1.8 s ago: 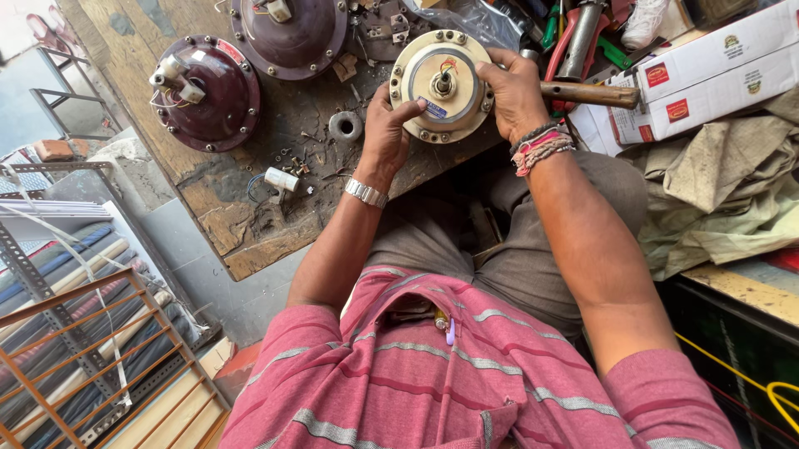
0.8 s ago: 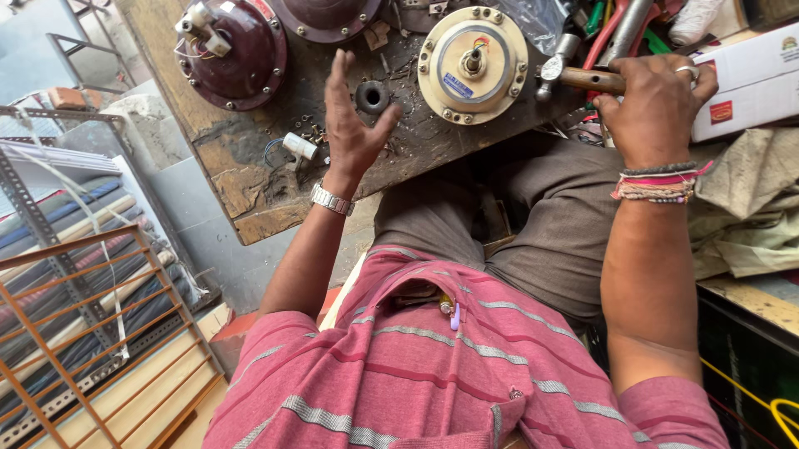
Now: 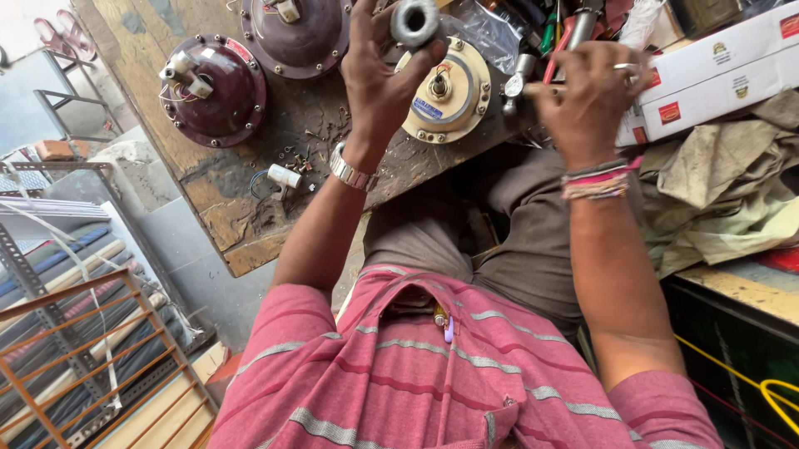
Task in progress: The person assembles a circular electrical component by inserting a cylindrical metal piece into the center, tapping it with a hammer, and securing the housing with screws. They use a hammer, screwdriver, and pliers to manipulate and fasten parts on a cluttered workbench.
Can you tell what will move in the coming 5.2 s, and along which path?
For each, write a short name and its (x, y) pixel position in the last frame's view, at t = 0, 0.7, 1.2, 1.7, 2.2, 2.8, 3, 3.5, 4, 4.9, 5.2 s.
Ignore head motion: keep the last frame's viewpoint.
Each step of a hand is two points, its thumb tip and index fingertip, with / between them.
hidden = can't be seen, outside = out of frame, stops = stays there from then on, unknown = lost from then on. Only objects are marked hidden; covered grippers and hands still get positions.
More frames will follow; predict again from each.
hollow metal cylinder: (415, 22) (372, 52) (365, 61) (405, 73) (449, 76) (445, 76) stops
wooden-handled ball-peen hammer: (539, 91) (539, 91) (539, 91) (539, 91) (550, 93) (577, 60) (527, 79) (570, 98) (620, 100) (505, 117) (491, 114)
left hand: (444, 45)/outside (391, 63)/(330, 17) (383, 73)/(322, 30) (424, 91)/(370, 39) (458, 99)/(440, 51) (455, 102)/(440, 62) (455, 101)/(437, 60) (456, 102)/(442, 61) stops
right hand: (546, 89)/(555, 64) (416, 101)/(419, 70) (419, 110)/(413, 92) (430, 102)/(451, 81) (576, 97)/(583, 85) (572, 102)/(600, 54) (520, 120)/(546, 70) (552, 156)/(604, 109) (580, 166)/(651, 111) (508, 165)/(526, 115) (502, 158)/(508, 106)

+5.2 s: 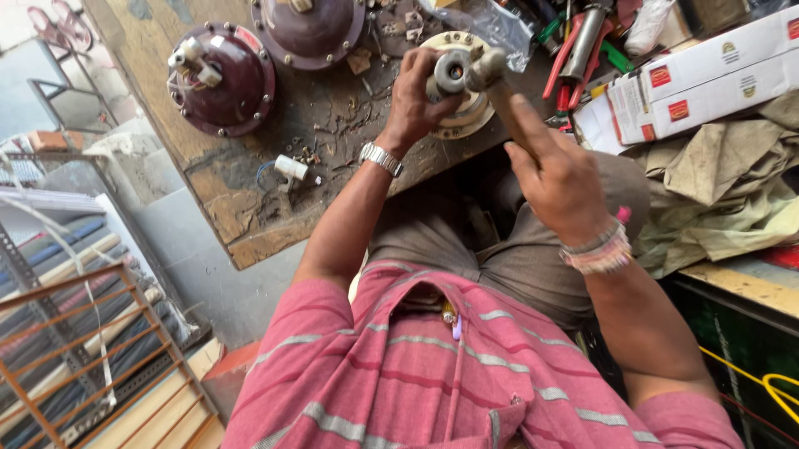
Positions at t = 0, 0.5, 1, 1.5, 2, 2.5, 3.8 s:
cream fan motor housing with copper stator: (454, 90) (454, 90) (454, 90) (454, 90) (446, 87) (445, 91) (459, 69)
hollow metal cylinder: (451, 74) (454, 80) (452, 75) (404, 63) (381, 100) (361, 133) (361, 133)
wooden-handled ball-peen hammer: (506, 106) (524, 109) (516, 113) (573, 91) (583, 91) stops
left hand: (463, 98)/(448, 61) (468, 104)/(449, 64) (461, 101)/(441, 56) (430, 85)/(405, 57) (370, 112)/(345, 84) (419, 92)/(400, 77) (400, 52)/(420, 29)
right hand: (511, 153)/(521, 100) (533, 169)/(547, 118) (517, 158)/(525, 106) (578, 100)/(555, 87) (475, 80)/(495, 49) (466, 86)/(475, 51) (505, 64)/(494, 38)

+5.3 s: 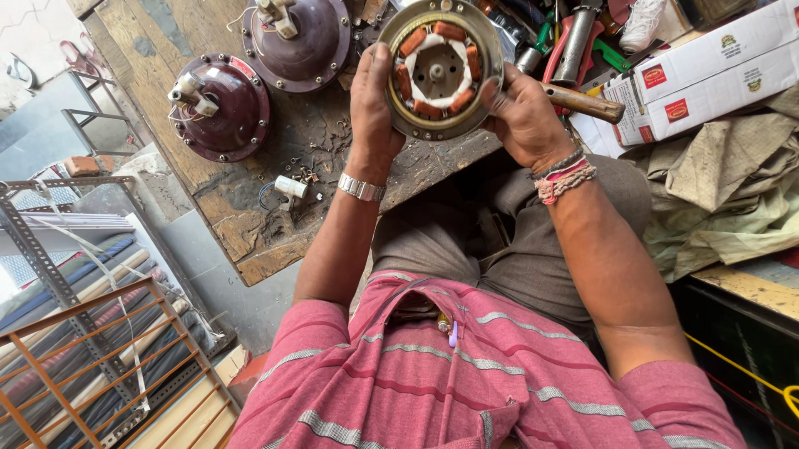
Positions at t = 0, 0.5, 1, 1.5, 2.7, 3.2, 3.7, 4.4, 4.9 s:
cream fan motor housing with copper stator: (438, 71) (458, 71) (466, 77) (451, 78) (399, 118) (407, 90) (399, 107) (386, 99) (410, 83)
grey round housing cover with bearing: hidden hidden hidden hidden hidden hidden hidden outside (520, 35)
left hand: (376, 47)/(398, 41) (382, 44)/(419, 43) (392, 49)/(425, 49) (380, 54)/(411, 46) (375, 109)/(415, 88) (370, 90)/(413, 75) (368, 104)/(409, 87) (354, 93)/(395, 73) (400, 63)/(423, 74)
right hand: (493, 82)/(471, 65) (464, 117)/(456, 90) (469, 110)/(465, 81) (532, 46)/(497, 61) unknown

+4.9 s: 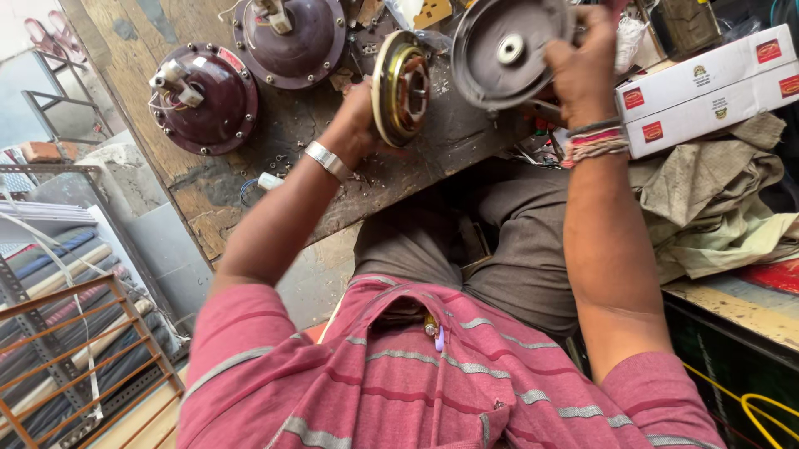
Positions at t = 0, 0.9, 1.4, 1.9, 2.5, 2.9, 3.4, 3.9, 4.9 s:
cream fan motor housing with copper stator: (401, 89) (373, 71) stops
grey round housing cover with bearing: (511, 50) (480, 79) (484, 81) (483, 81) stops
left hand: (392, 68)/(413, 81) (422, 137)/(406, 112) (497, 133)/(470, 75) (498, 128)/(476, 78) (496, 127)/(473, 77) stops

